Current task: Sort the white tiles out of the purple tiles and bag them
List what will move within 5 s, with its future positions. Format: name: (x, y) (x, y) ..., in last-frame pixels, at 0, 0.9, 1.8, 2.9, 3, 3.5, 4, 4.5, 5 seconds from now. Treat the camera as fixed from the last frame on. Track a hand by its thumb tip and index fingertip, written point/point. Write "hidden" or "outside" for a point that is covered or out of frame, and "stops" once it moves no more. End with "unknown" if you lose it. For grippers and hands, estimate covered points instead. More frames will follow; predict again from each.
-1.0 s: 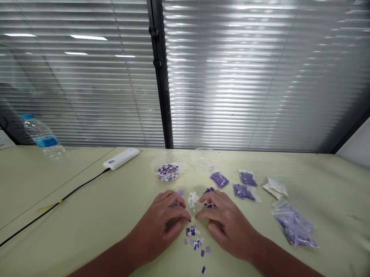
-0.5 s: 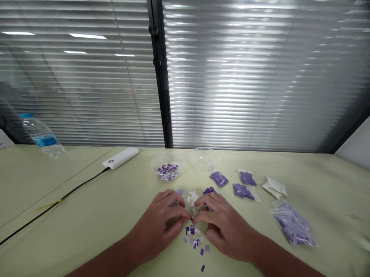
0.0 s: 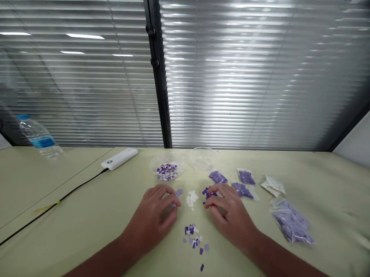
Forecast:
left hand: (171, 207)/(179, 209) (178, 218)/(190, 220) (182, 231)/(191, 236) (182, 226)/(191, 231) (182, 225)/(191, 227) (182, 225)/(193, 225) (182, 231)/(193, 234) (183, 235)/(196, 236) (180, 236)/(196, 224)
right hand: (215, 205)/(207, 210) (213, 219)/(194, 215) (209, 224)/(193, 227) (209, 223)/(193, 225) (208, 222)/(193, 225) (208, 220)/(195, 223) (208, 217)/(196, 221) (209, 217)/(196, 222) (210, 221)/(196, 226)

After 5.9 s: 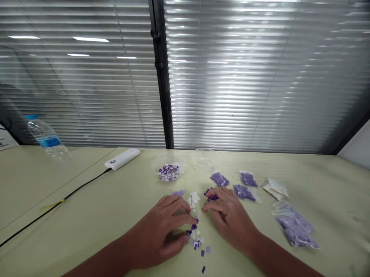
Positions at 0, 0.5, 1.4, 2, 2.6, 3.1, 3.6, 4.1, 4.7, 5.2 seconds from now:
left hand: (182, 237)/(197, 228) (183, 233)/(196, 220) (168, 206)/(173, 210) (175, 232)/(190, 235) (174, 232)/(194, 236) (175, 231)/(191, 237) (176, 230)/(192, 238) (175, 233)/(189, 239) (177, 232)/(181, 240) (176, 242)/(192, 242)
right hand: (217, 208)/(202, 212) (215, 220)/(198, 223) (214, 226)/(195, 229) (219, 203)/(211, 208) (214, 229)/(200, 235) (212, 222)/(196, 224) (213, 226)/(192, 223) (211, 227)/(192, 231) (214, 206)/(207, 215) (213, 227)/(202, 233)

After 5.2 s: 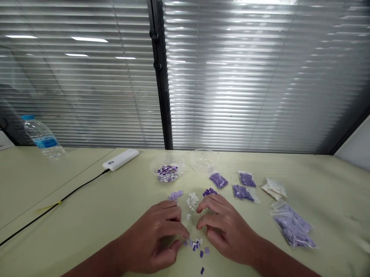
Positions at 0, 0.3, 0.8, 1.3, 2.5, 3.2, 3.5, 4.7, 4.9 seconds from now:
left hand: (175, 244)/(191, 243) (174, 241)/(192, 244) (177, 223)/(182, 231) (175, 237)/(188, 248) (177, 229)/(192, 227) (175, 258)/(195, 248) (177, 257)/(196, 247) (180, 238)/(192, 238) (181, 240)/(193, 243)
right hand: (212, 228)/(201, 234) (212, 226)/(201, 232) (212, 235)/(196, 238) (210, 255)/(188, 257) (213, 223)/(194, 215) (214, 218)/(199, 219) (215, 221)/(202, 220) (212, 230)/(192, 226) (211, 232)/(194, 234)

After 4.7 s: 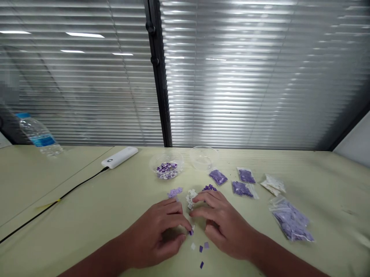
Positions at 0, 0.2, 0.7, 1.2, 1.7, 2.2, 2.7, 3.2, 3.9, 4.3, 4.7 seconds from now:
purple tile: (201, 249) (201, 249) (201, 249) (201, 249) (201, 249) (201, 249) (201, 249) (187, 214) hidden hidden hidden
white tile: (193, 246) (193, 246) (193, 246) (193, 246) (193, 246) (193, 246) (192, 221) hidden hidden hidden hidden
left hand: (180, 234)/(191, 234) (180, 235)/(192, 238) (179, 228)/(189, 234) (178, 229)/(192, 238) (174, 228)/(187, 236) (171, 241)/(195, 241) (172, 219)/(185, 222) (174, 216)/(190, 218) (178, 231)/(192, 235) (176, 220)/(190, 220) (175, 216)/(188, 214)
right hand: (211, 225)/(192, 222) (210, 227)/(194, 230) (213, 227)/(198, 229) (210, 226)/(194, 229) (210, 219)/(196, 224) (214, 211)/(204, 213) (210, 225)/(194, 230) (213, 224)/(199, 230) (212, 219)/(195, 214) (210, 220)/(195, 218) (210, 223)/(193, 217)

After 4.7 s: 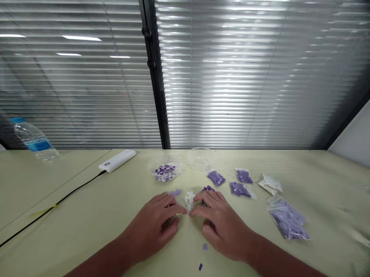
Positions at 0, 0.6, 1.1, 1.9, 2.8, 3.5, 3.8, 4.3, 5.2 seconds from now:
left hand: (173, 218)/(187, 217) (171, 220)/(187, 220) (175, 235)/(185, 240) (172, 208)/(176, 216) (174, 206)/(182, 198) (174, 207)/(179, 208) (174, 208)/(179, 209) (175, 205)/(179, 206) (171, 205)/(179, 202)
right hand: (208, 224)/(191, 219) (213, 219)/(197, 215) (209, 250)/(185, 220) (211, 202)/(200, 193) (208, 205)/(200, 202) (207, 206)/(197, 205) (205, 206)/(197, 189) (207, 203)/(201, 203) (243, 192)/(247, 187)

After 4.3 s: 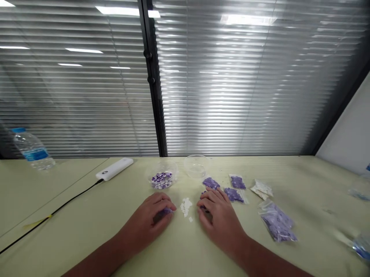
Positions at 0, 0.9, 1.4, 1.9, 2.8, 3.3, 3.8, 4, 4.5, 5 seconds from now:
small zip bag of dark purple tiles: (235, 195) (232, 198) (236, 212) (187, 226) (171, 243) (173, 270) (169, 269) (169, 266) (184, 255) (176, 242)
left hand: (172, 212)/(175, 213) (168, 212)/(176, 209) (169, 217)/(180, 207) (180, 223)/(176, 237) (178, 235)/(176, 234) (185, 244)/(175, 259) (186, 250)/(172, 267) (180, 246)/(171, 258) (175, 256)/(167, 262) (187, 267)/(191, 223)
right hand: (202, 209)/(197, 210) (237, 198)/(241, 193) (245, 218)/(249, 207) (193, 242)/(200, 246) (177, 246)/(187, 257) (173, 266)/(179, 268) outside/(176, 274) (176, 266)/(181, 266) (190, 260)/(198, 262) (188, 238)/(196, 249)

